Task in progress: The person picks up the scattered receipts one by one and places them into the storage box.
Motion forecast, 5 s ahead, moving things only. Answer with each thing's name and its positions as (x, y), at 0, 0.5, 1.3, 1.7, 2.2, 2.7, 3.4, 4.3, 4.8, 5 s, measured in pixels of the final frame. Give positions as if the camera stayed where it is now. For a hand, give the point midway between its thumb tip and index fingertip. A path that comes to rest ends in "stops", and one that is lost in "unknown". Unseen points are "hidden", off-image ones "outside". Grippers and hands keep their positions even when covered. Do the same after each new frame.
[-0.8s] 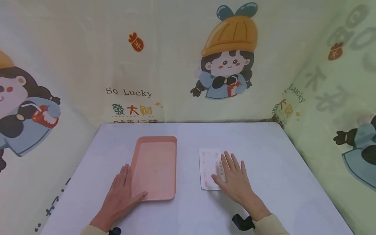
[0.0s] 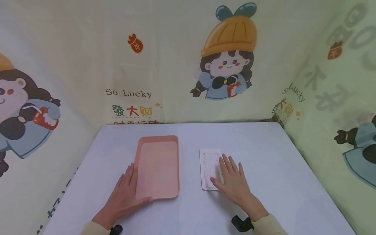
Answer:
white receipt with red print: (211, 169) (211, 169) (211, 169) (211, 169) (211, 167) (211, 167) (211, 167) (209, 158) (201, 155) (198, 154)
right hand: (216, 170) (210, 174) (205, 181) (207, 182) (209, 182) (206, 186) (208, 184) (208, 172) (199, 170) (196, 169)

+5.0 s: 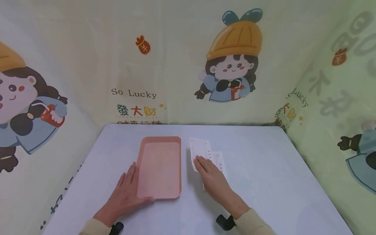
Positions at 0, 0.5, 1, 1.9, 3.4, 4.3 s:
white receipt with red print: (201, 155) (188, 156) (178, 161) (167, 162) (167, 165) (167, 165)
right hand: (199, 170) (185, 169) (174, 174) (160, 174) (184, 169) (203, 173)

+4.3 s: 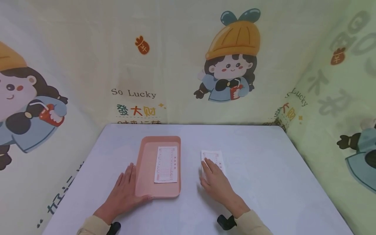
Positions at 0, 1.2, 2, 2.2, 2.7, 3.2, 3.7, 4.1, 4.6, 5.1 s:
right hand: (202, 172) (206, 183) (207, 182) (207, 182) (205, 183) (207, 181) (210, 178) (210, 178) (211, 180) (210, 174)

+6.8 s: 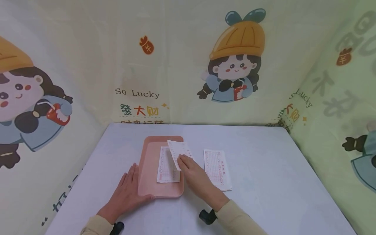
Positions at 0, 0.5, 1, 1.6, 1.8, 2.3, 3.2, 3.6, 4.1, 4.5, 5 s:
white receipt with red print: (182, 156) (173, 155) (171, 158) (170, 162) stops
right hand: (179, 168) (170, 166) (167, 167) (164, 170) (162, 173) (172, 168) (200, 168) (207, 171) (211, 175) (213, 177) (214, 180)

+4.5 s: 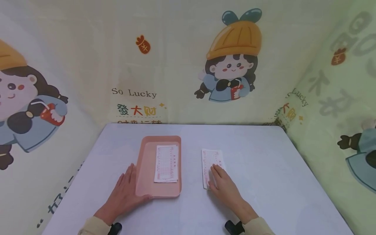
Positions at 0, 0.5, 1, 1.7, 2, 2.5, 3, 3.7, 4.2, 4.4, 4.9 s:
right hand: (211, 177) (211, 180) (209, 182) (208, 184) (208, 184) (209, 182) (209, 182) (212, 178) (212, 179) (213, 178) (213, 176)

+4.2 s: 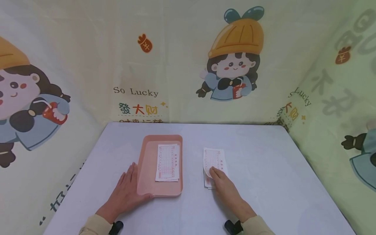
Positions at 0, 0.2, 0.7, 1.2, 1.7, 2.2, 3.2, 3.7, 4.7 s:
white receipt with red print: (215, 164) (215, 164) (214, 163) (213, 160) (207, 154) (198, 150) (176, 154) (169, 155) (168, 159)
right hand: (214, 178) (214, 178) (214, 175) (212, 171) (208, 167) (198, 162) (175, 167) (167, 167) (162, 166)

